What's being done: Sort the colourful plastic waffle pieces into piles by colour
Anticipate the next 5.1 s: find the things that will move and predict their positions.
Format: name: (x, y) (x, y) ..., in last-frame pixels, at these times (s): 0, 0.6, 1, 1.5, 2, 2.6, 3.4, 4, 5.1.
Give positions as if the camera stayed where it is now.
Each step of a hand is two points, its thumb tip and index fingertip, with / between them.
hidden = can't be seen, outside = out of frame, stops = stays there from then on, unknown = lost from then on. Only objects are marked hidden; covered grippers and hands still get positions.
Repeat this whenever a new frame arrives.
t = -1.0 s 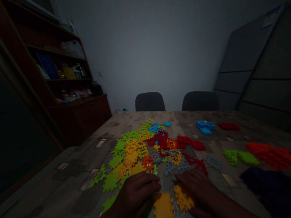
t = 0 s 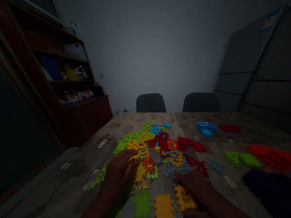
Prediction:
yellow arch frame waffle piece: (176, 159) (176, 159) (176, 159) (176, 159) (176, 156) (202, 169) (210, 202) stops
yellow arch frame waffle piece: (172, 145) (172, 145) (172, 145) (172, 145) (172, 145) (172, 145) (172, 145) (171, 142) (199, 182)
left hand: (133, 158)/(137, 154) (134, 166)/(136, 154) (134, 165)/(137, 154) (143, 168)/(148, 164) (147, 174)/(153, 172) (148, 180)/(156, 178) (148, 176)/(153, 178) (148, 176)/(154, 177) (149, 180)/(154, 184)
right hand: (186, 214)/(173, 177) (188, 189)/(181, 172) (196, 175)/(185, 162) (188, 168)/(179, 151) (182, 158)/(177, 144) (206, 173)/(197, 152) (201, 178)/(188, 167) (174, 160)/(168, 155) (209, 192)/(189, 161)

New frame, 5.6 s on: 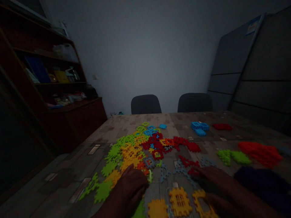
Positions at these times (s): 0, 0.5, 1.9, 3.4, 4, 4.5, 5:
yellow arch frame waffle piece: (204, 203) (204, 206) (204, 203) (203, 197) stops
yellow waffle piece with window: (165, 143) (165, 143) (165, 143) hidden (161, 146) (163, 148) (170, 148)
left hand: (143, 186)/(149, 189) (143, 187)/(149, 189) (143, 187)/(150, 190) (147, 192)/(151, 196) stops
right hand: (209, 200)/(195, 175) outside/(191, 184) (205, 201)/(192, 179) unknown

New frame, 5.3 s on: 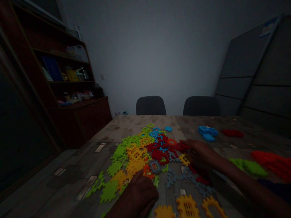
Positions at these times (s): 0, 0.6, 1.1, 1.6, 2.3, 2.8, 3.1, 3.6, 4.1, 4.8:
yellow waffle piece with window: (184, 159) (183, 161) (184, 161) (187, 208) (187, 212) (188, 209) stops
solid yellow waffle piece: hidden hidden hidden hidden hidden (141, 165) (144, 168) (144, 168) (147, 167) (151, 189)
left hand: (152, 197)/(156, 204) (151, 197)/(157, 203) (151, 196)/(156, 203) (153, 195)/(159, 202) (140, 175)/(145, 175) (134, 177)/(137, 167) (135, 174)/(138, 163) (133, 169)/(137, 163) (147, 176)/(146, 163) (145, 197)/(150, 172)
right hand: (187, 153)/(179, 149) (190, 165)/(174, 153) (189, 167)/(175, 149) outside/(175, 184) outside/(170, 189) outside/(175, 185) (195, 215)/(178, 187) (169, 173)/(156, 161) (186, 191)/(172, 175) (191, 186)/(177, 170)

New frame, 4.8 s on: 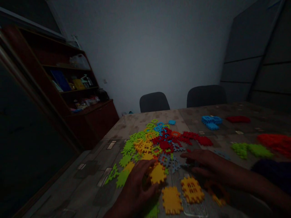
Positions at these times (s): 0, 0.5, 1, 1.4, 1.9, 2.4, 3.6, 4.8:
solid yellow waffle piece: (157, 174) (172, 199) (172, 197) (172, 197) (172, 197) hidden hidden hidden
solid yellow waffle piece: (147, 159) (147, 159) (147, 159) (148, 158) (147, 158) (172, 195) stops
left hand: (153, 181)/(155, 161) outside/(172, 183) (152, 175)/(154, 164) (146, 164)/(149, 154) (145, 163)/(147, 151) (175, 215)/(178, 182) (140, 156)/(143, 149) (135, 153)/(139, 149)
right hand: (192, 169)/(179, 157) (195, 172)/(180, 163) (194, 171)/(182, 162) (194, 172)/(182, 162) (193, 173)/(182, 163) (195, 173)/(182, 164) (166, 155)/(158, 151) (146, 154)/(145, 145)

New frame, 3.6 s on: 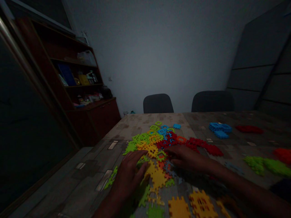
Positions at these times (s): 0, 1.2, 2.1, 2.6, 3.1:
yellow waffle piece with window: (153, 151) (148, 152) (200, 201) (202, 206) (203, 205)
left hand: (145, 161)/(148, 154) (140, 158)/(144, 153) (148, 162)/(151, 159) (151, 166)/(154, 163) (153, 169)/(156, 169)
right hand: (173, 162)/(163, 157) (150, 158)/(149, 148) (202, 210)/(191, 180) outside/(191, 186) outside/(189, 182)

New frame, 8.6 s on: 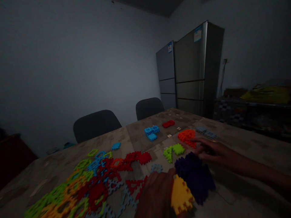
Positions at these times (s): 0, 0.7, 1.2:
solid yellow waffle piece: (181, 194) (220, 152) (216, 148)
left hand: (182, 214)/(176, 172) (226, 168)/(213, 150) (220, 162)/(210, 152)
right hand: (199, 154)/(188, 143) (225, 134)/(222, 131) (223, 136)/(220, 133)

